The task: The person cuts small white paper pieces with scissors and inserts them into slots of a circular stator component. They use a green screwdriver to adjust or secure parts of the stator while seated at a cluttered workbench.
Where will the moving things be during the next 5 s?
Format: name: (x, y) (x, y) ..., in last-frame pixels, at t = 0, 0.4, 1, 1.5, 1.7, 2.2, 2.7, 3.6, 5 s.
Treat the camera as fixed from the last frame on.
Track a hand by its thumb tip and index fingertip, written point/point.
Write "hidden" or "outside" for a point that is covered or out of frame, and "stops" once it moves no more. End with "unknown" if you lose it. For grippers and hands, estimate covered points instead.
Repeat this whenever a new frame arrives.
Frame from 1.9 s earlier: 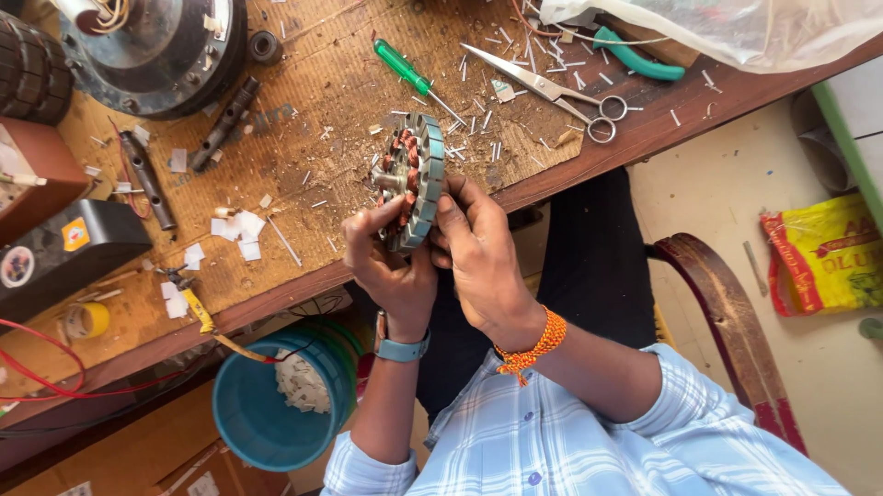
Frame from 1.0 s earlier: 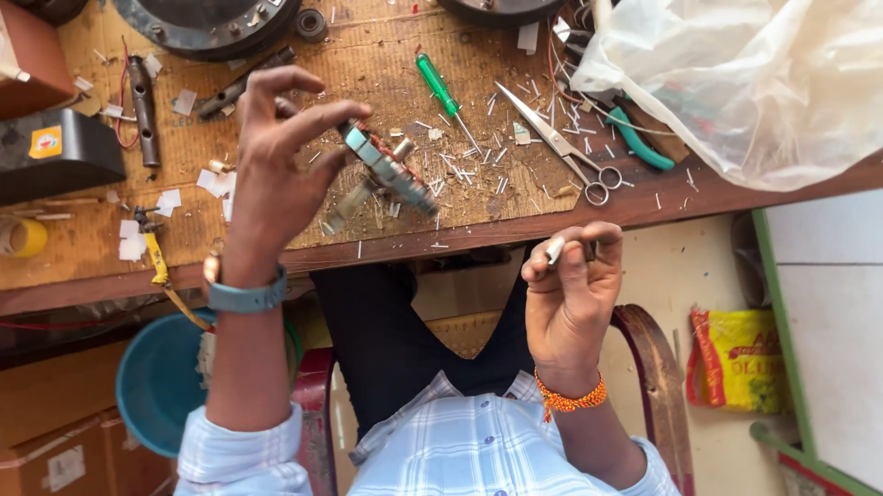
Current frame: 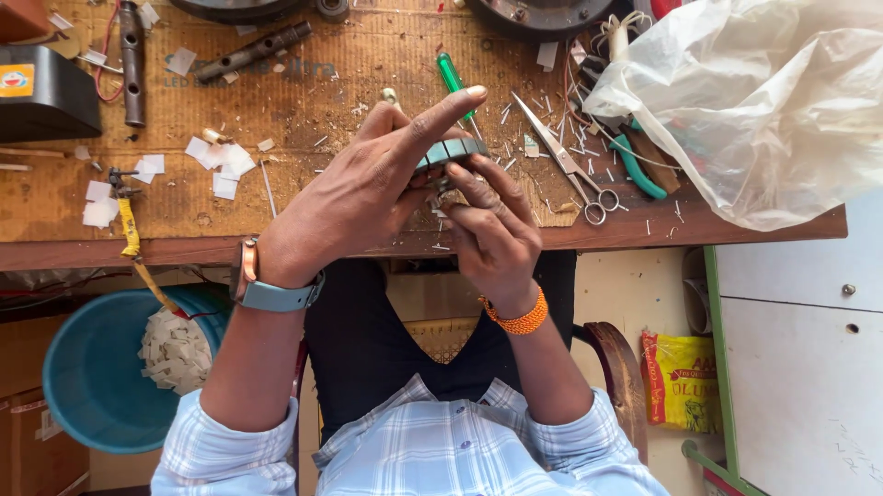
circular stator with copper coils and shaft: (444, 156) (454, 167) (428, 174) (440, 162) (442, 158) (442, 170) (453, 174) (439, 169) (464, 151)
small white paper piece: (499, 226) (443, 204) (436, 211) (475, 189) (460, 169) (455, 183) (448, 184) (436, 185) hidden
left hand: (438, 187)/(479, 86) (441, 190)/(486, 100) (427, 190)/(433, 153) (448, 169)/(448, 146) (447, 175)/(445, 147) (446, 184)/(450, 152) (463, 187)/(468, 155) (426, 189)/(432, 159) (457, 165)/(438, 150)
right hand: (450, 209)/(454, 211) (447, 201)/(457, 200) (444, 200)/(451, 201) (479, 183)/(485, 178) (466, 171)/(477, 163) (485, 195)/(466, 177) (490, 189)/(478, 181) (457, 187)/(445, 183) (475, 181)/(456, 167)

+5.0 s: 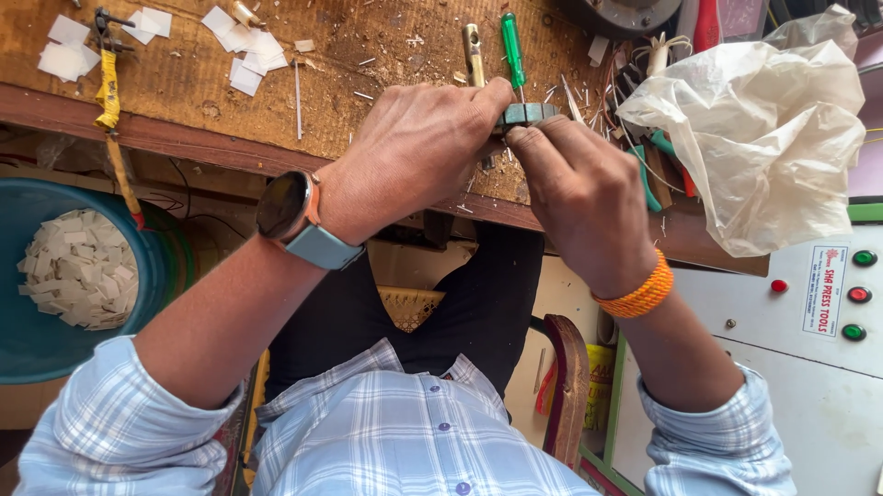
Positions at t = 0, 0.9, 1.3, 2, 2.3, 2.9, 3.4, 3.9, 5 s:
circular stator with copper coils and shaft: (517, 117) (478, 166) (486, 119) (500, 121) (505, 112) (481, 139) (475, 154) (473, 171) (469, 199)
small white paper piece: hidden (452, 184) (464, 128) hidden hidden hidden (476, 167) (471, 185) hidden
left hand: (497, 130)/(484, 109) (435, 185)/(480, 139) (446, 155)/(499, 70) (457, 148)/(500, 93) (472, 141)/(489, 94) (469, 157)/(494, 123) (466, 185)/(491, 110) (470, 202)/(458, 147) (475, 216)/(455, 173)
right hand: (525, 148)/(514, 129) (491, 203)/(523, 149) (484, 186)/(498, 149) (505, 177)/(494, 134) (502, 165)/(497, 124) (492, 172)/(495, 153) (488, 174)/(513, 126) (478, 196)/(499, 146) (482, 203)/(500, 175)

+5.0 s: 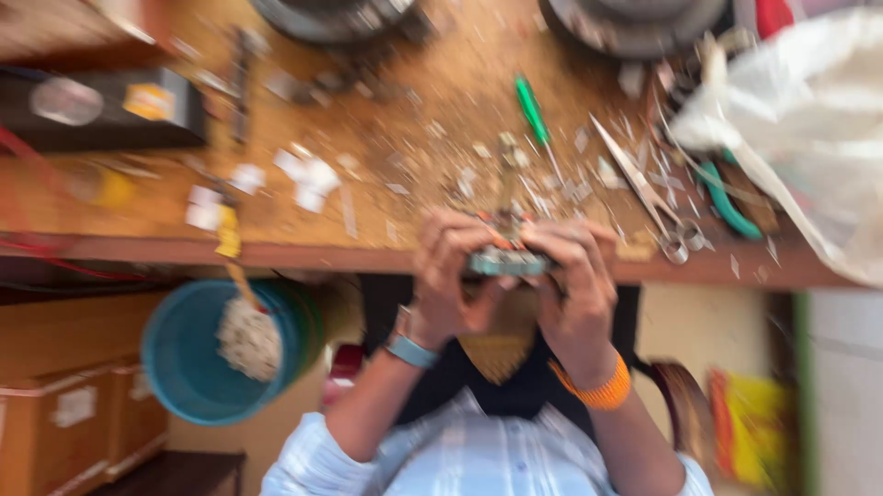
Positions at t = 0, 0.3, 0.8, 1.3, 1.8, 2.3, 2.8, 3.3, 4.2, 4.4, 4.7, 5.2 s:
circular stator with copper coils and shaft: (508, 260) (512, 241) (515, 242) (516, 252) (507, 257) (514, 254) (506, 246) (511, 196) (490, 205) (486, 205) (492, 188) (497, 182)
green screwdriver: (534, 118) (534, 118) (534, 118) (534, 118) (534, 118) (534, 118) (534, 118) (534, 118) (534, 118) (520, 101) (532, 82) (646, 169)
left hand: (518, 275)/(489, 238) (523, 254)/(495, 226) (518, 266)/(499, 220) (519, 261)/(497, 232) (513, 278)/(491, 250) (521, 278)/(518, 250) (505, 260)/(495, 236) (505, 208)/(498, 168) (485, 207)/(479, 177) (486, 211)/(472, 175) (496, 206)/(467, 162) (497, 198)/(486, 159)
right hand: (524, 261)/(534, 234) (530, 249)/(534, 219) (525, 260)/(538, 208) (533, 260)/(533, 223) (529, 275)/(531, 243) (530, 269)/(541, 220) (515, 255)/(531, 223) (526, 223)/(541, 196) (583, 164)/(570, 134) (505, 115)/(521, 79) (529, 110)/(525, 35) (603, 174)/(716, 108)

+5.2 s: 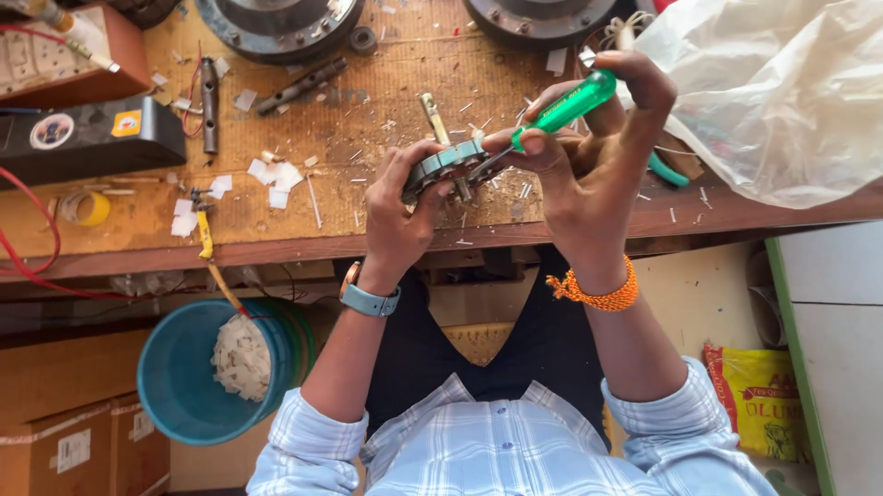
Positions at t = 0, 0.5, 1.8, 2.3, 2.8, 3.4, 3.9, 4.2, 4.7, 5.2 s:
circular stator with copper coils and shaft: (450, 165) (450, 169) (449, 168) (443, 173) (439, 166) (435, 175) (430, 164) (440, 158) (449, 163) (462, 166)
green screwdriver: (552, 118) (502, 127) (599, 142) (507, 147) (554, 122) (494, 148) (542, 61) (501, 102) (464, 122) (464, 122)
left hand: (452, 181)/(436, 145) (467, 180)/(446, 135) (450, 189)/(445, 143) (447, 190)/(447, 149) (434, 185)/(426, 144) (440, 191)/(441, 136) (429, 174)/(418, 131) (438, 171)/(428, 114) (444, 178)/(440, 142) (457, 181)/(458, 141)
right hand: (522, 132)/(601, 61) (486, 140)/(533, 96) (586, 145)/(672, 74) (494, 163)/(528, 105) (538, 131)/(595, 69) (469, 159)/(498, 109) (512, 91)/(553, 19) (509, 101)/(517, 78) (459, 191)/(472, 134) (475, 181)/(474, 162)

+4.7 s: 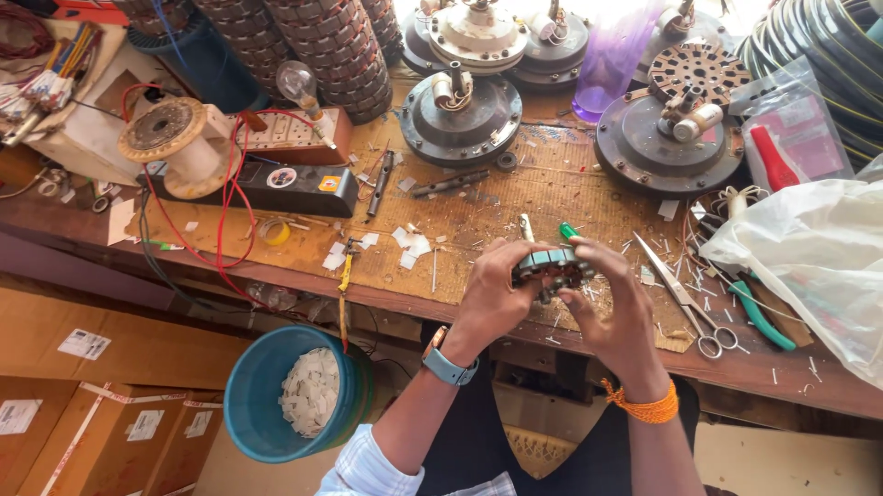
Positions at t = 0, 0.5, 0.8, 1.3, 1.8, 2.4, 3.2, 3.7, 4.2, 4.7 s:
steel scissors: (682, 295) (682, 295) (682, 295) (682, 295) (682, 295) (682, 295) (682, 295) (705, 306) (704, 305) (728, 349)
left hand: (545, 280)/(550, 250) (558, 286)/(567, 253) (562, 284)/(571, 241) (557, 282)/(562, 251) (550, 292)/(564, 259) (539, 289)/(554, 259) (570, 288)/(582, 257) (492, 241)/(483, 203) (388, 276)/(383, 255) (400, 313)/(394, 310)
right hand: (558, 294)/(582, 250) (572, 290)/(576, 273) (571, 292)/(579, 274) (573, 293)/(574, 277) (575, 289)/(576, 293) (566, 295)/(561, 297) (698, 334)/(717, 296) (732, 349)/(738, 333) (741, 363)/(747, 347) (739, 416)/(770, 354)

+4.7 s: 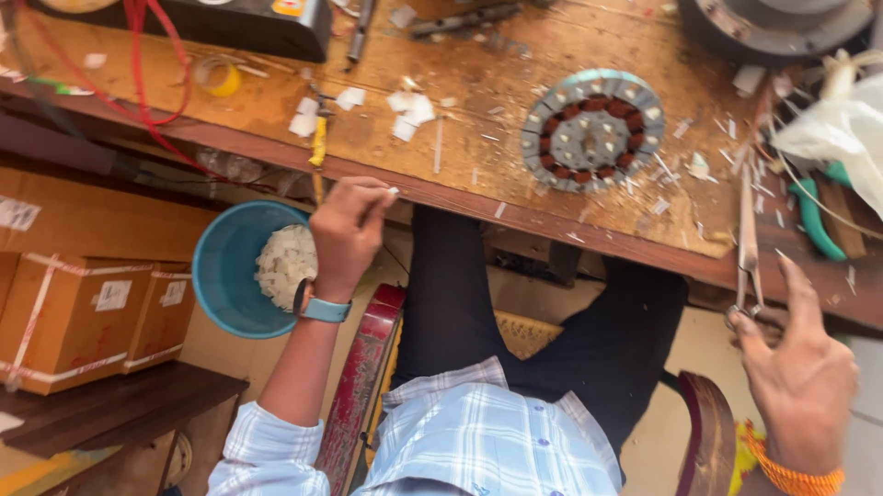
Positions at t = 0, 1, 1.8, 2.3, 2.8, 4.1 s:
steel scissors: (748, 251) (570, 347) (605, 323) (596, 313) (575, 336) (823, 282)
small white paper piece: (393, 192) (577, 296) (569, 252) (576, 286) (582, 290) (538, 296)
left hand: (389, 195)/(383, 191) (575, 289)/(578, 287) (564, 250)/(563, 250) (571, 276)/(579, 270) (578, 281)/(580, 281) (534, 287)/(531, 290)
right hand: (739, 316)/(793, 258) (542, 426)/(530, 367) (566, 390)/(560, 351) (541, 385)/(542, 331) (538, 420)/(521, 354) (720, 324)/(721, 282)

